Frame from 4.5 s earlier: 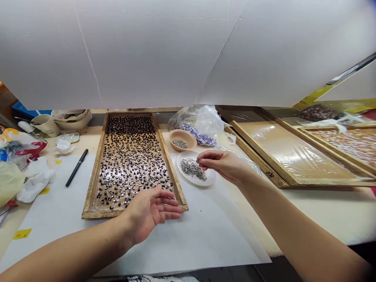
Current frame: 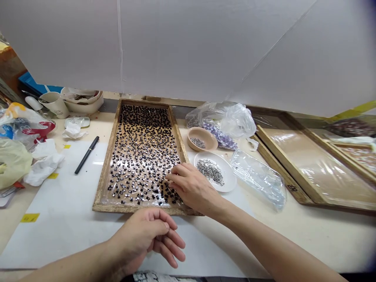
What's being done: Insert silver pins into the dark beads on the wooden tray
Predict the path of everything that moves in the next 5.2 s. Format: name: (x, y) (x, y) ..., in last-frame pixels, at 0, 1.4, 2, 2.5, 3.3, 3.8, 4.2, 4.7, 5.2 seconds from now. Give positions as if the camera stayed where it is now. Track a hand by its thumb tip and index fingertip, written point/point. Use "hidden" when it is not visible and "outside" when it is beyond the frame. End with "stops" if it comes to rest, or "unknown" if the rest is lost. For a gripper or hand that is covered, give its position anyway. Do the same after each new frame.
small bunch of silver pins: hidden hidden hidden hidden (167, 226) (163, 220) (164, 227) (165, 236) (165, 245)
left hand: (171, 228)/(174, 226) (182, 232)/(177, 233) (179, 233)/(178, 230) (181, 231)/(178, 230) (176, 233)/(176, 221) (177, 234)/(180, 215) (178, 221)/(184, 223) (180, 230)/(178, 232) (180, 222)/(180, 241)
right hand: (172, 180)/(167, 183) (185, 226)/(184, 232) (179, 182)/(176, 186) (178, 182)/(175, 185) (177, 181)/(174, 183) (175, 216)/(165, 216) (177, 222)/(171, 229) (182, 198)/(180, 203) (169, 186)/(163, 189)

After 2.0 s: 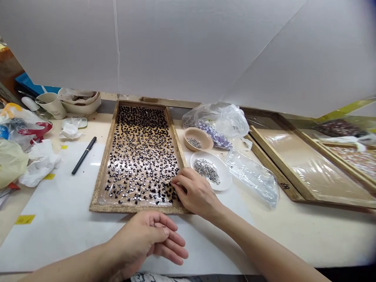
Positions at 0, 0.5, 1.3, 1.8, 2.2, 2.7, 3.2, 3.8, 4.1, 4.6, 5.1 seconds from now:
small bunch of silver pins: hidden hidden (164, 224) (160, 219) (161, 225) (162, 234) (162, 244) (162, 238) (160, 232) (157, 232) hidden
left hand: (176, 231)/(175, 228) (178, 229)/(174, 229) (173, 230)/(173, 219) (174, 232)/(176, 213) (174, 219)/(180, 221) (176, 228)/(175, 230) (177, 220)/(177, 239) (174, 214)/(177, 235) (171, 208)/(177, 228) (169, 206)/(176, 225) (171, 214)/(178, 228)
right hand: (176, 181)/(173, 186) (174, 181)/(172, 185) (174, 181)/(171, 183) (172, 214)/(162, 214) (174, 221)/(168, 228) (179, 196)/(177, 201) (166, 185)/(160, 189) (162, 185)/(158, 188) (171, 208)/(164, 210) (170, 211)/(165, 216) (172, 206)/(173, 214)

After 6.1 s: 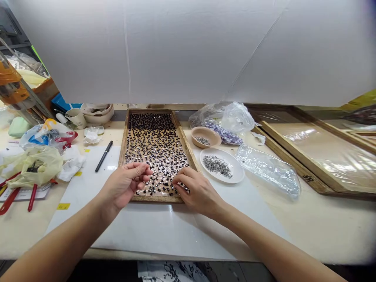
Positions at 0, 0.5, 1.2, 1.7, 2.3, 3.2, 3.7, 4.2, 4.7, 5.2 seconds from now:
left hand: (149, 166)/(147, 168) (152, 163)/(153, 163) (153, 162)/(149, 169) (154, 163)/(151, 171) (157, 164)/(155, 174) (152, 176)/(156, 169) (153, 173)/(157, 170) (153, 173)/(158, 171) (146, 160)/(158, 168) (150, 166)/(158, 170)
right hand: (177, 183)/(174, 185) (174, 184)/(171, 188) (169, 184)/(167, 188) (167, 184)/(165, 190) (158, 173)/(155, 174) (176, 182)/(172, 185) (171, 180)/(169, 184) (172, 180)/(168, 183) (160, 174)/(156, 178) (160, 173)/(158, 177)

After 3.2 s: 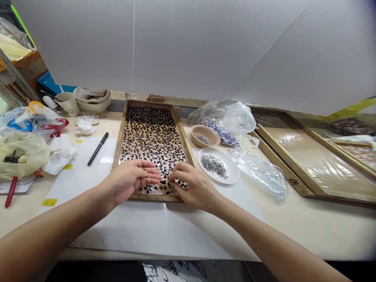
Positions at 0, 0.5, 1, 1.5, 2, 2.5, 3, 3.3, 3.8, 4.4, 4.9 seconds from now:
left hand: (152, 174)/(156, 167) (152, 171)/(157, 167) (153, 170)/(158, 169) (146, 156)/(159, 166) (150, 163)/(159, 168) (158, 174)/(158, 173) (153, 173)/(156, 169) (154, 172)/(157, 169) (154, 173)/(157, 169) (146, 159)/(159, 168) (147, 162)/(156, 169)
right hand: (175, 181)/(170, 183) (170, 179)/(167, 183) (170, 179)/(166, 181) (160, 172)/(155, 176) (160, 171)/(157, 176) (173, 172)/(170, 176) (173, 180)/(174, 185) (174, 180)/(174, 186) (174, 181)/(175, 186) (160, 170)/(153, 170) (156, 175)/(147, 175)

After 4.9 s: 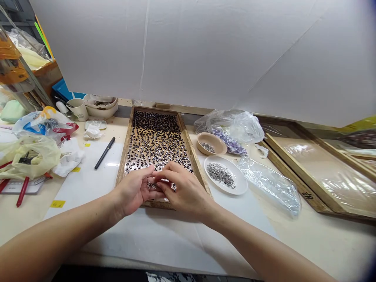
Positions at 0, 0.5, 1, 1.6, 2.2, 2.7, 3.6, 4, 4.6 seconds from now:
left hand: (155, 168)/(164, 176) (156, 170)/(165, 177) (167, 181)/(166, 184) (162, 177)/(165, 185) (160, 175)/(164, 180) (161, 173)/(164, 180) (161, 176)/(165, 182) (162, 175)/(167, 182) (138, 160)/(140, 161)
right hand: (162, 182)/(154, 182) (165, 181)/(163, 185) (167, 179)/(164, 182) (183, 182)/(180, 187) (179, 194)/(182, 199) (180, 193)/(184, 198) (183, 182)/(176, 185) (166, 173)/(163, 176) (155, 160)/(150, 165)

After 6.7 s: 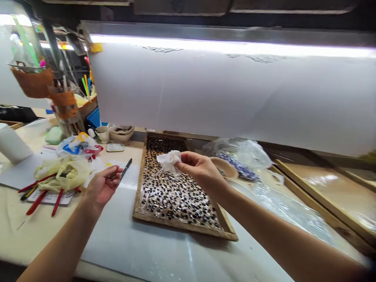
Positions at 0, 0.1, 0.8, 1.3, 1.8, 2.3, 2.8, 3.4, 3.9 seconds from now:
crumpled white tissue: (169, 162) (188, 171) (236, 206) (212, 208) (221, 220) (201, 211) (200, 198) (214, 196) (216, 198)
left hand: (117, 169)/(118, 166) (121, 171)/(123, 167) (125, 177)/(125, 181) (195, 189)/(188, 194) (214, 206)/(200, 210) (202, 205)/(186, 207) (206, 195)/(192, 198) (221, 193)/(205, 196) (227, 197)/(205, 199)
right hand: (174, 163)/(173, 160) (194, 173)/(190, 169) (239, 199)/(236, 202) (209, 198)/(208, 202) (216, 210)/(215, 212) (202, 196)/(196, 194) (207, 199)/(200, 189) (218, 203)/(211, 189) (216, 204)/(216, 204)

